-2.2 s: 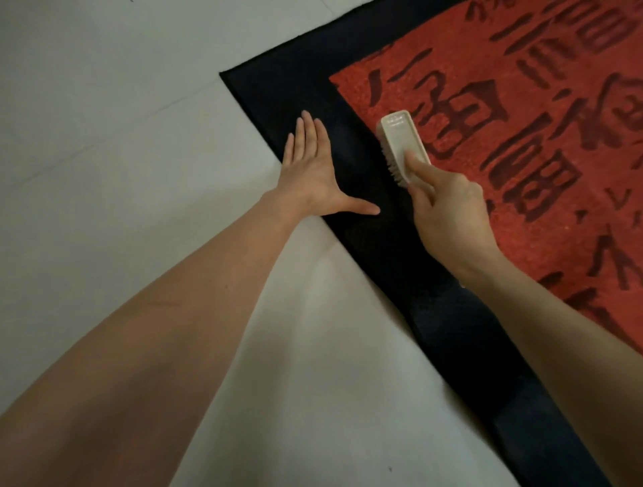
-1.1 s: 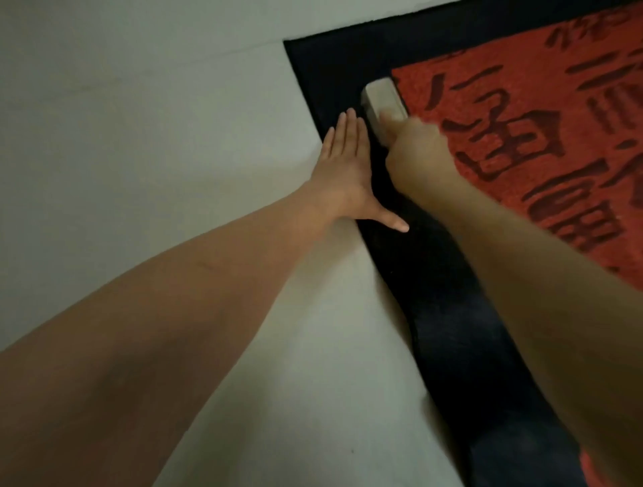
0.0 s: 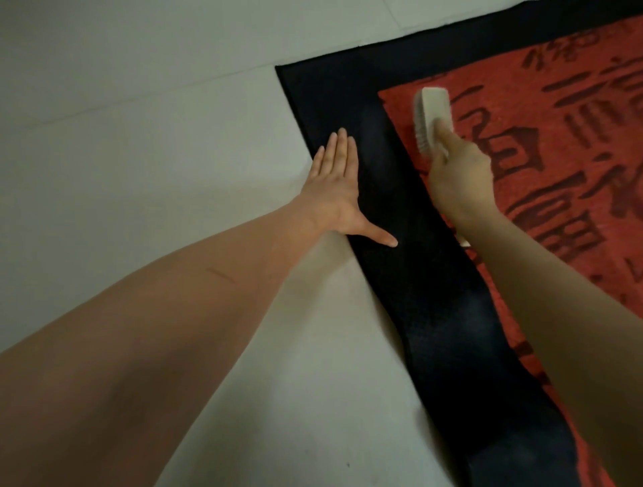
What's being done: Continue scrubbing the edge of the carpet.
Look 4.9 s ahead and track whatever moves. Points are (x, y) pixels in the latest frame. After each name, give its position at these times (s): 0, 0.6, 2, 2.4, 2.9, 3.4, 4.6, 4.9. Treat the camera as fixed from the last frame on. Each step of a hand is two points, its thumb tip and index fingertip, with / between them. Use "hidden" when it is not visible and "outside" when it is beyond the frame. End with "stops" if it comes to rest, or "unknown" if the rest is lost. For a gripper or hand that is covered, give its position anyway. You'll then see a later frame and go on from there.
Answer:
cream long-handled scrub brush: (436, 131) (379, 123) (340, 141) (380, 118) (346, 162) (368, 150) (412, 165) (445, 210)
left hand: (396, 245)/(350, 135) (397, 243)/(350, 137) (360, 228)/(305, 125) (363, 227)/(304, 125) (359, 230)/(304, 131) (359, 232)/(302, 131) (362, 273)/(314, 165) (364, 288)/(335, 182)
right hand: (438, 152)/(434, 123) (394, 146)/(382, 125) (356, 172)/(337, 140) (402, 141)/(386, 111) (354, 187)/(342, 155) (374, 175)/(364, 144) (424, 197)/(413, 160) (453, 243)/(440, 202)

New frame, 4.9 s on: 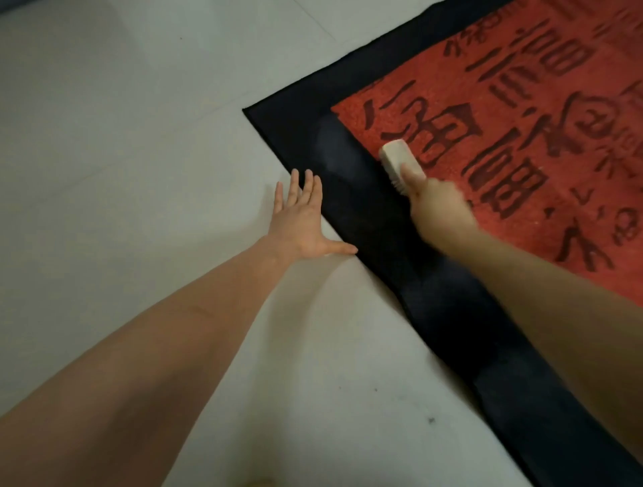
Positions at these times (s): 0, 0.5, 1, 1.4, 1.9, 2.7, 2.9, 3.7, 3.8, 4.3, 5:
cream long-handled scrub brush: (406, 172) (359, 226) (396, 230) (385, 268) (438, 226) (402, 298) (442, 251) (464, 304) (407, 410) (502, 286) (530, 365)
left hand: (357, 249)/(314, 173) (359, 258)/(307, 176) (357, 266)/(324, 183) (345, 219)/(339, 192) (361, 216)/(341, 187) (373, 224)/(355, 187) (375, 227)/(355, 188) (424, 253)/(426, 227) (424, 252)/(425, 225) (405, 260)/(422, 229) (480, 313)/(442, 233)
right hand: (419, 196)/(401, 167) (376, 241)/(353, 216) (413, 257)/(385, 226) (407, 293)/(374, 269) (452, 254)/(438, 216) (417, 315)/(389, 280) (457, 283)/(435, 239) (493, 338)/(456, 290) (448, 427)/(397, 390) (515, 312)/(489, 274) (546, 394)/(530, 352)

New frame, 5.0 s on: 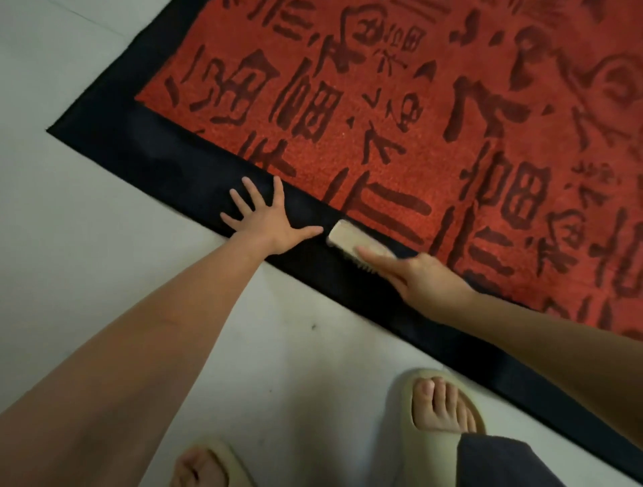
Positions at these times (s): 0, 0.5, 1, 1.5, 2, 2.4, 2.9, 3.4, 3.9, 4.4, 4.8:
cream long-handled scrub brush: (362, 250) (368, 280) (390, 318) (426, 274) (438, 247) (451, 257) (475, 320) (504, 283) (487, 334) (546, 346) (542, 340)
left hand: (323, 228)/(275, 177) (368, 223)/(341, 176) (401, 221)/(371, 169) (438, 236)/(439, 175) (473, 248)/(481, 173) (463, 252)/(476, 177) (505, 278)/(504, 210) (512, 263)/(502, 209) (515, 276)/(496, 192) (560, 308)/(543, 214) (556, 307)/(541, 214)
right hand: (380, 266)/(357, 240) (395, 283)/(363, 266) (414, 327)/(385, 305) (450, 284)/(418, 262) (453, 264)/(427, 240) (474, 273)/(445, 244) (499, 336)/(471, 303) (515, 291)/(524, 275) (495, 333)/(518, 338) (597, 337)/(593, 366) (583, 330)/(590, 359)

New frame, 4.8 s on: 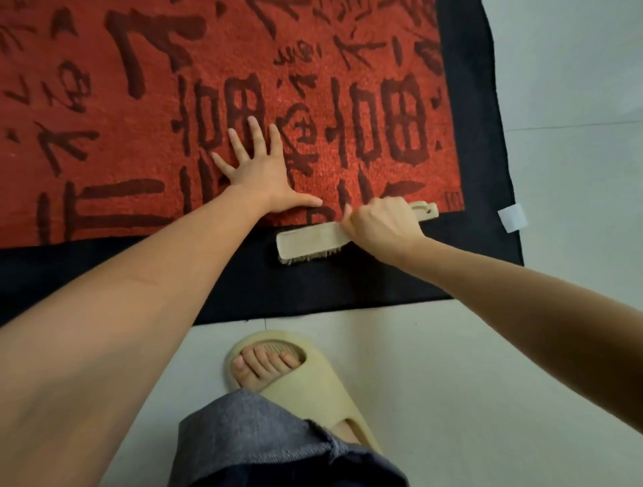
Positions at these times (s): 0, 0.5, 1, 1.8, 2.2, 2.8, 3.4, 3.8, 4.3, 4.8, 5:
cream long-handled scrub brush: (330, 238) (357, 277) (380, 246) (404, 224) (471, 259) (526, 240) (513, 157) (491, 130) (349, 104) (232, 149) (121, 106)
left hand: (324, 204)/(270, 123) (324, 203)/(272, 125) (383, 214)/(329, 145) (378, 249)/(400, 164) (394, 273)/(416, 187) (390, 237)/(394, 192) (389, 207)/(394, 178) (395, 178)/(385, 169) (267, 155)/(258, 107) (172, 193)/(171, 157) (77, 159)/(76, 140)
right hand: (351, 209)/(369, 229) (366, 232)/(395, 249) (399, 208)/(424, 235) (401, 264)/(409, 218) (458, 289)/(469, 251) (503, 270)/(510, 238) (508, 191)/(505, 160) (482, 170)/(477, 138) (363, 134)/(352, 101) (253, 171)/(230, 143) (163, 140)/(119, 88)

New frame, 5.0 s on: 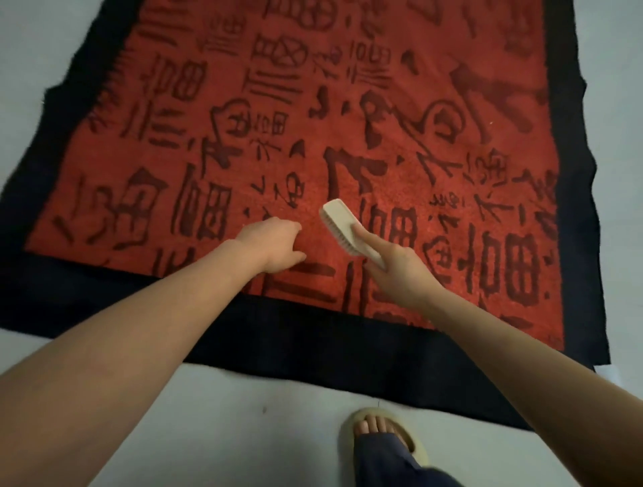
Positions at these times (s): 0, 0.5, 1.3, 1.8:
cream long-handled scrub brush: (352, 232) (222, 221) hidden outside
left hand: (307, 253)/(299, 234) (195, 182)/(204, 199) unknown
right hand: (371, 260)/(354, 221) (284, 273)/(287, 284) unknown

